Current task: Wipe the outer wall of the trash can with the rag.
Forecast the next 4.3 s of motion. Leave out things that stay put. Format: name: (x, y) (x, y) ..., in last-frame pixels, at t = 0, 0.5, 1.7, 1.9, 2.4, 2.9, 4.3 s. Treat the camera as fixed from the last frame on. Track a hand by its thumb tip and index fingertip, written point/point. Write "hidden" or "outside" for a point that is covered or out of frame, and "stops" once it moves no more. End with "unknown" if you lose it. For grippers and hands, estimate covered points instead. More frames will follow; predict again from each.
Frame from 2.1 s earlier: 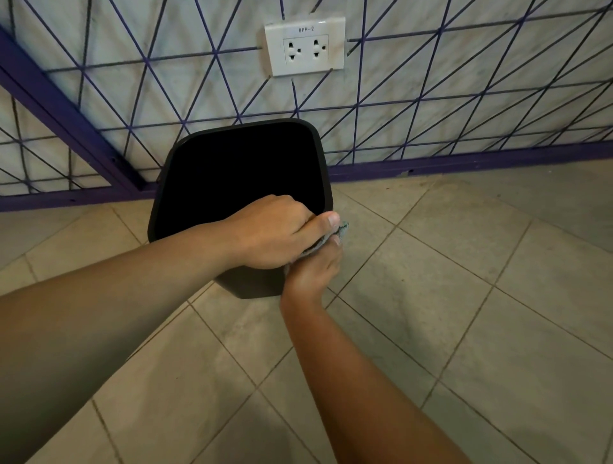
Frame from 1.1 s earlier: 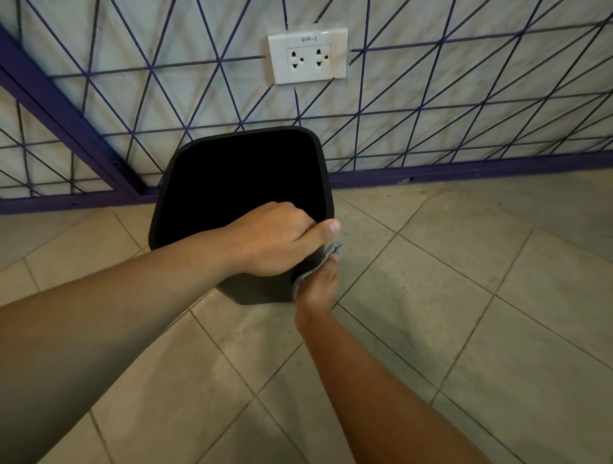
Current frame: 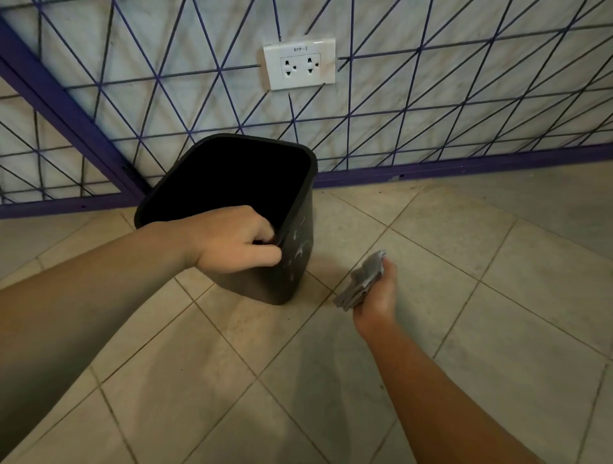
black trash can: (239, 209) (245, 211) (252, 191) stops
gray rag: (361, 280) (306, 287) (309, 251) (313, 244) (311, 247) (300, 249) (295, 253)
left hand: (292, 249)/(259, 261) (306, 232)/(284, 243) (308, 222)/(281, 243) (308, 218)/(283, 244) (306, 217)/(284, 246) (305, 211)/(281, 244) (305, 214)/(280, 243)
right hand: (379, 261)/(367, 264) (320, 245)/(328, 260) (302, 242)/(298, 240) (312, 239)/(308, 241) (310, 241)/(313, 236) (306, 244)/(319, 238) (304, 248)/(317, 243)

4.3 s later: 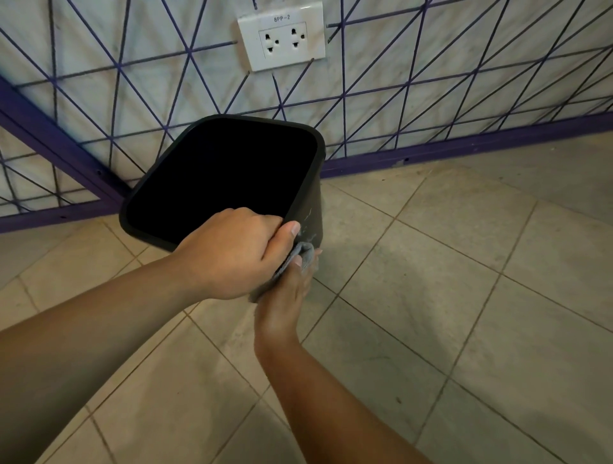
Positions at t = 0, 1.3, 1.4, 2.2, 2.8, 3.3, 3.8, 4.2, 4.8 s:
gray rag: (293, 258) (314, 228) (316, 223) (314, 219) (317, 220) (318, 220) (316, 222) (314, 229) (308, 230)
left hand: (299, 220)/(271, 256) (298, 224)/(270, 248) (298, 223)/(271, 245) (297, 225)/(266, 247) (297, 224)/(266, 247) (297, 222)/(266, 246) (294, 232)/(265, 253) (294, 226)/(263, 249) (294, 226)/(265, 250)
right hand: (302, 253)/(318, 244) (314, 226)/(311, 220) (316, 223)/(314, 217) (311, 218)/(309, 217) (312, 214)/(309, 218) (314, 215)/(310, 217) (308, 215)/(312, 213) (316, 222)/(316, 214) (304, 224)/(316, 209)

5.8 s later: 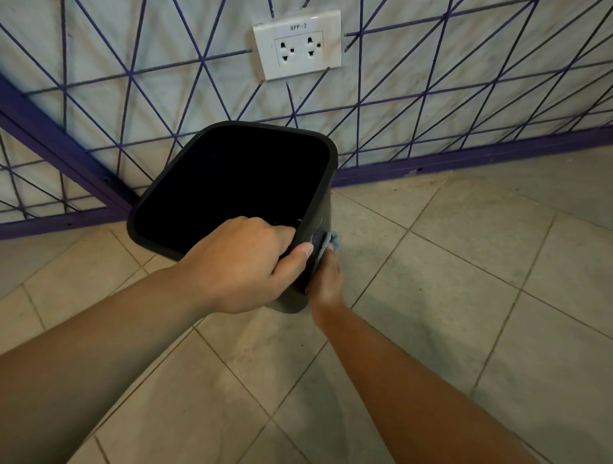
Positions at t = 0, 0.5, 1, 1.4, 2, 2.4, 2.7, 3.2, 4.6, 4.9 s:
gray rag: (329, 243) (330, 199) (319, 225) (320, 224) (327, 208) (322, 213) (327, 207) (319, 222) (315, 229) (311, 241)
left hand: (314, 239)/(284, 264) (312, 238)/(288, 262) (312, 228)/(291, 262) (314, 231)/(290, 263) (310, 226)/(295, 259) (309, 223)/(291, 255) (310, 219)/(291, 258) (310, 224)/(291, 258) (309, 217)/(280, 251) (308, 212)/(278, 248)
right hand: (325, 236)/(323, 233) (316, 190)/(316, 187) (310, 225)/(318, 190) (316, 225)/(327, 188) (314, 205)/(319, 194) (309, 203)/(310, 186) (315, 207)/(324, 189) (308, 221)/(318, 188) (311, 215)/(326, 201) (310, 230)/(324, 220)

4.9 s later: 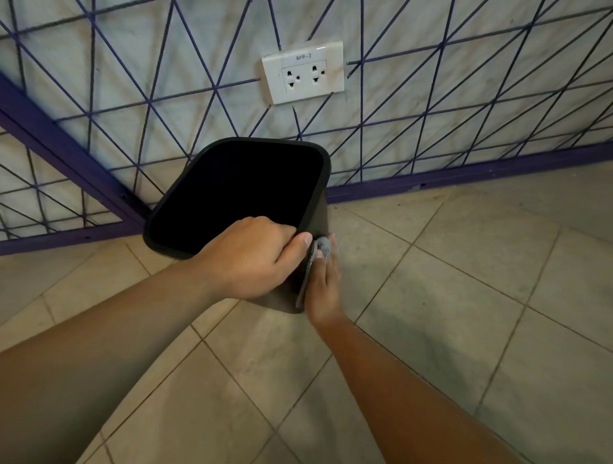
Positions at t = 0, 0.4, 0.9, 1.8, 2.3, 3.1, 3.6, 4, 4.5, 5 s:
black trash can: (248, 212) (253, 222) (274, 244) (274, 253) (271, 243) (259, 238) stops
gray rag: (316, 255) (369, 292) (378, 306) (340, 286) (352, 272) (355, 242) (353, 238) (354, 225) (352, 229) (335, 258)
left hand: (311, 230)/(283, 264) (305, 245)/(297, 249) (258, 308)/(271, 299) (365, 278)/(324, 302) (362, 260)/(325, 293) (357, 238)/(326, 276) (351, 233)/(327, 271) stops
right hand: (315, 246)/(329, 235) (379, 279)/(378, 277) (388, 295)/(386, 288) (362, 269)/(348, 266) (362, 244)/(348, 245) (352, 239)/(336, 239) (349, 230)/(333, 233) (344, 226)/(326, 228) (346, 231)/(334, 234) (347, 233)/(336, 239)

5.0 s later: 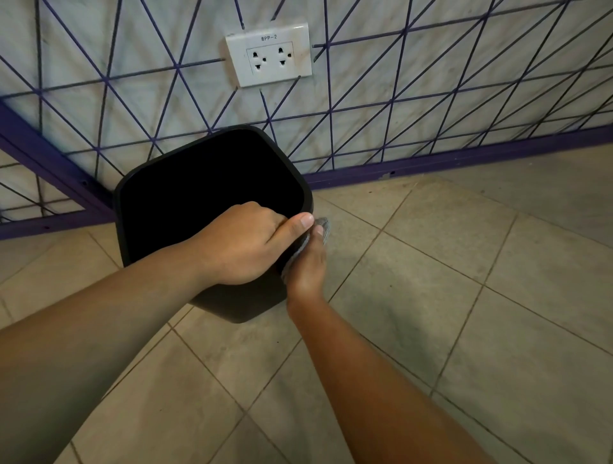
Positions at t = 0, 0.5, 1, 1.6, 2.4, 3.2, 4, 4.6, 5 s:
black trash can: (215, 215) (215, 215) (215, 214) (214, 215) (213, 215) (213, 219) (204, 242) (217, 255) (222, 236)
gray rag: (304, 242) (317, 236) (307, 259) (306, 262) (292, 268) (291, 284) (360, 307) (351, 316) (295, 303)
left hand: (310, 211)/(290, 251) (314, 214)/(287, 255) (311, 214)/(282, 251) (311, 213)/(285, 251) (311, 215)/(281, 252) (312, 214)/(277, 250) (283, 264)/(284, 264) (293, 303)/(256, 310) (302, 263)/(265, 289)
right hand: (314, 217)/(306, 225) (302, 226)/(297, 225) (316, 246)/(311, 250) (312, 253)/(308, 258) (307, 256)/(306, 259) (305, 269)/(300, 274) (378, 280)/(346, 310) (364, 294)/(343, 312) (309, 258)/(304, 265)

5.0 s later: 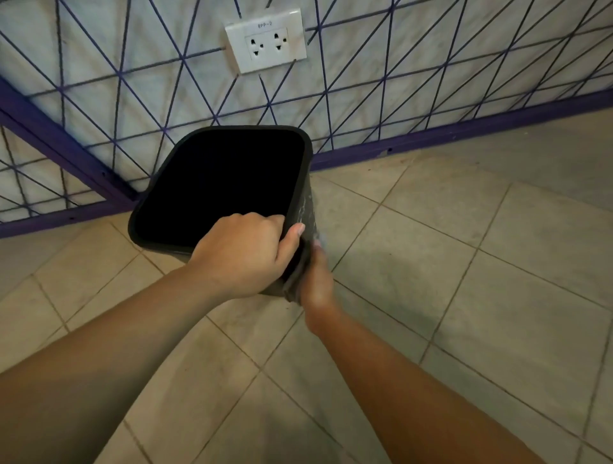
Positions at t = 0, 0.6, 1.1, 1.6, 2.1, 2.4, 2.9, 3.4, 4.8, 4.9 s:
black trash can: (233, 201) (234, 186) (230, 185) (231, 185) (229, 182) (229, 181) (228, 181) stops
gray rag: (301, 271) (308, 243) (306, 236) (309, 232) (307, 237) (306, 238) (300, 235) (307, 236) (296, 248) (295, 245)
left hand: (303, 222)/(272, 247) (295, 214)/(262, 239) (292, 207)/(271, 240) (286, 193)/(261, 240) (286, 195)/(264, 238) (288, 197)/(265, 236) (288, 198)/(263, 235) (288, 196)/(265, 233) stops
right hand: (311, 227)/(308, 238) (303, 237)/(298, 241) (295, 229)/(290, 234) (304, 225)/(302, 233) (301, 230)/(300, 236) (300, 232)/(300, 238) (292, 230)/(293, 233) (302, 230)/(294, 233) (297, 235)/(295, 242) (297, 233)/(298, 239)

